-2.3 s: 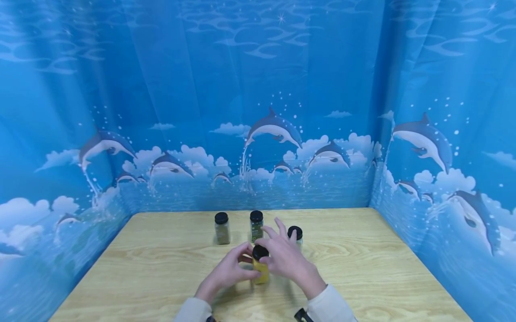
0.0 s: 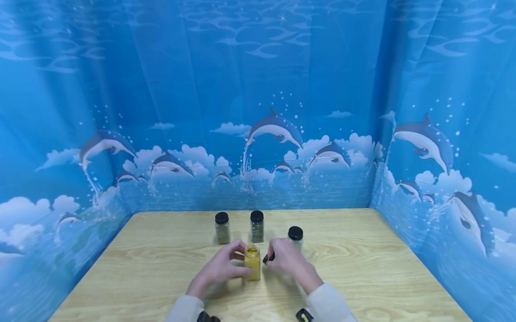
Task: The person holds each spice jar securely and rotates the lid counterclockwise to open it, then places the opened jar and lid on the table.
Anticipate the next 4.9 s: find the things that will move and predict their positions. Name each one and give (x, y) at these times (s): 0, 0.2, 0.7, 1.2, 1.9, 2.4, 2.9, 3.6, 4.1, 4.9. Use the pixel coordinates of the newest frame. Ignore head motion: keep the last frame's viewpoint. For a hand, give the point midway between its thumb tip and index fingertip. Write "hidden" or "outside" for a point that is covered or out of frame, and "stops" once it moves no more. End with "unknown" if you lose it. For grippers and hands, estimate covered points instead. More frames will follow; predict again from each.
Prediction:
left hand: (250, 263) (250, 261) (249, 258) (248, 260) (248, 259) (243, 249) (258, 240) (288, 241) (290, 239) (293, 247)
right hand: (267, 262) (266, 268) (268, 269) (265, 272) (262, 270) (267, 255) (289, 238) (306, 235) stops

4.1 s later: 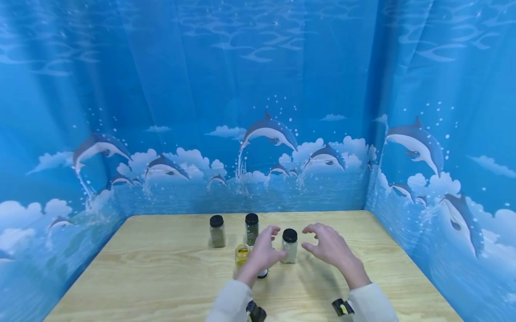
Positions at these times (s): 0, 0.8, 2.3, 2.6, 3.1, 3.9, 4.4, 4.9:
glass jar of whitish spice: (289, 250) (292, 251) (304, 261) stops
black jar lid with white lining: (289, 235) (293, 237) (306, 246) stops
left hand: (284, 241) (288, 249) (304, 260) stops
right hand: (302, 239) (303, 239) (304, 249) (304, 250) (303, 248) (303, 248) (303, 247) (300, 244)

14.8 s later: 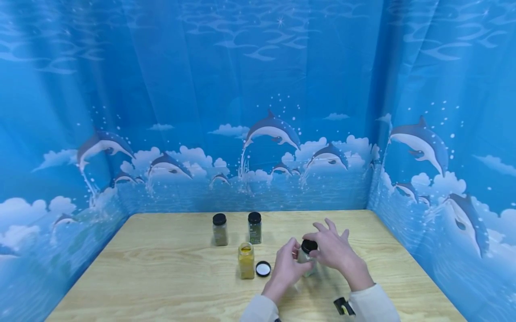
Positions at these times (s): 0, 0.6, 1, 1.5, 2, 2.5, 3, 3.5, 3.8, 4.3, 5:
black jar lid with white lining: (309, 246) (309, 246) (309, 245) (309, 245) (309, 245) (313, 240) (324, 235) (328, 252) (329, 256) (330, 262) (331, 264)
right hand: (308, 248) (306, 246) (305, 246) (307, 248) (307, 248) (311, 241) (318, 238) (327, 254) (326, 256) (330, 261) (333, 266)

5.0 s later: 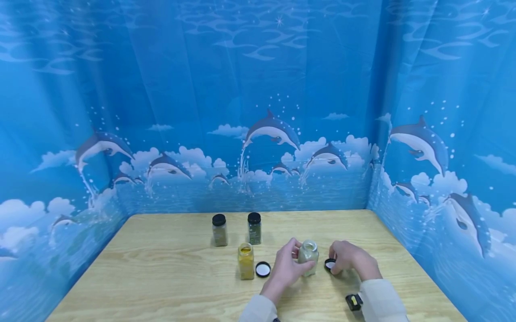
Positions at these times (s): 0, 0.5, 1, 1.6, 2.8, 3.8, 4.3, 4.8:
black-lidded jar of dark green herbs: (255, 228) (255, 228) (255, 228) (255, 228) (255, 228) (254, 229) (250, 232) (242, 239)
left hand: (310, 258) (310, 258) (312, 258) (313, 255) (251, 216) (253, 223) (247, 228) (240, 236)
right hand: (333, 266) (332, 267) (333, 266) (336, 266) (305, 227) (287, 228) stops

